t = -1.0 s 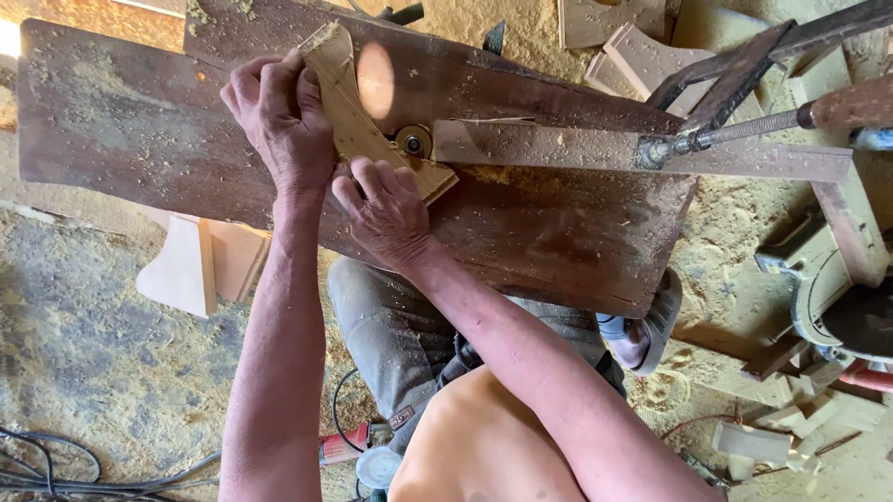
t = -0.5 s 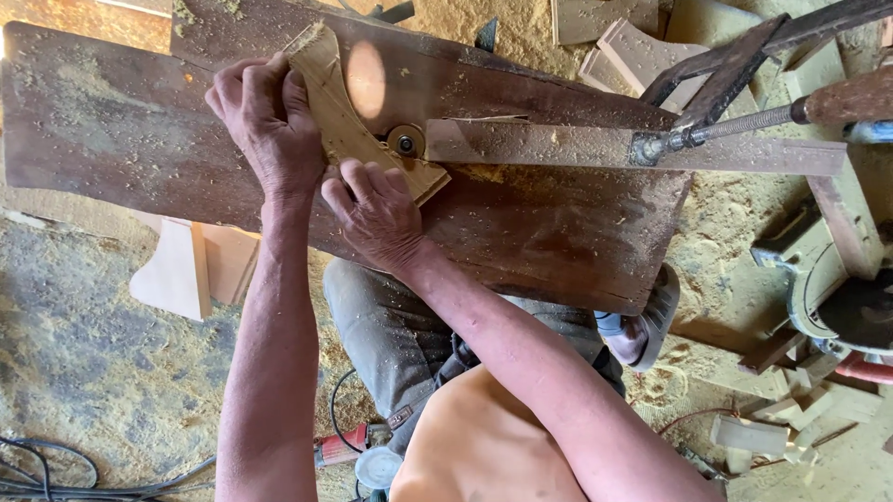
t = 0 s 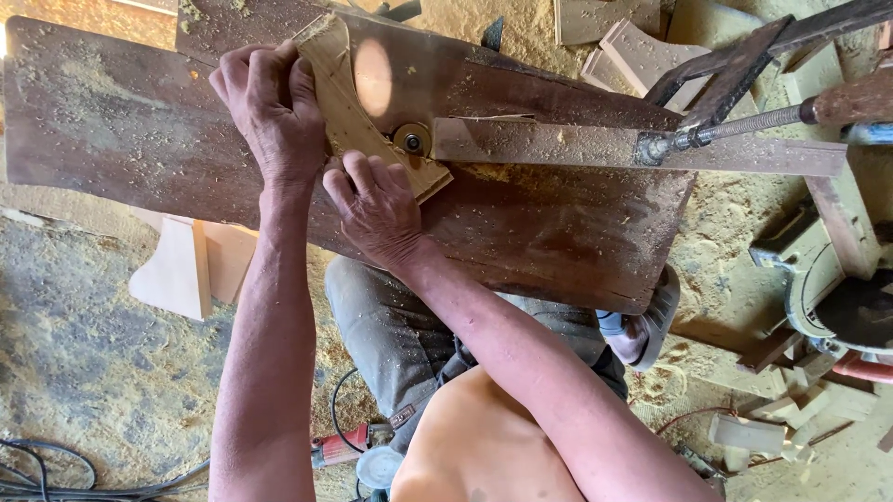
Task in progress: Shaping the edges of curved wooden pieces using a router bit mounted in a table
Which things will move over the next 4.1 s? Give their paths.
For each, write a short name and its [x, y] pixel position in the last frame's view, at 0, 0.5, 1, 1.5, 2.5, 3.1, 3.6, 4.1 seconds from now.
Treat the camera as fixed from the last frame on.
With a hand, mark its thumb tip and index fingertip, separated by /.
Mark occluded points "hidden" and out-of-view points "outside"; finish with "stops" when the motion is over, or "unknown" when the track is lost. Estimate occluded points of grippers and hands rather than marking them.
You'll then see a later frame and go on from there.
curved wooden piece with template: [352, 124] [346, 123] [340, 121] [335, 119] [320, 120] [311, 126] [294, 131] [253, 158]
left hand: [303, 59]/[296, 51] [294, 54]/[291, 49] [289, 49]/[285, 46] [283, 44]/[278, 41] [262, 50]/[261, 48] [244, 64]/[240, 59] [226, 75]/[224, 72] [178, 135]/[173, 136]
right hand: [354, 187]/[339, 180] [341, 178]/[331, 175] [338, 181]/[324, 172] [332, 177]/[319, 173] [321, 179]/[309, 174] [314, 180]/[301, 177] [306, 182]/[299, 187] [290, 208]/[281, 206]

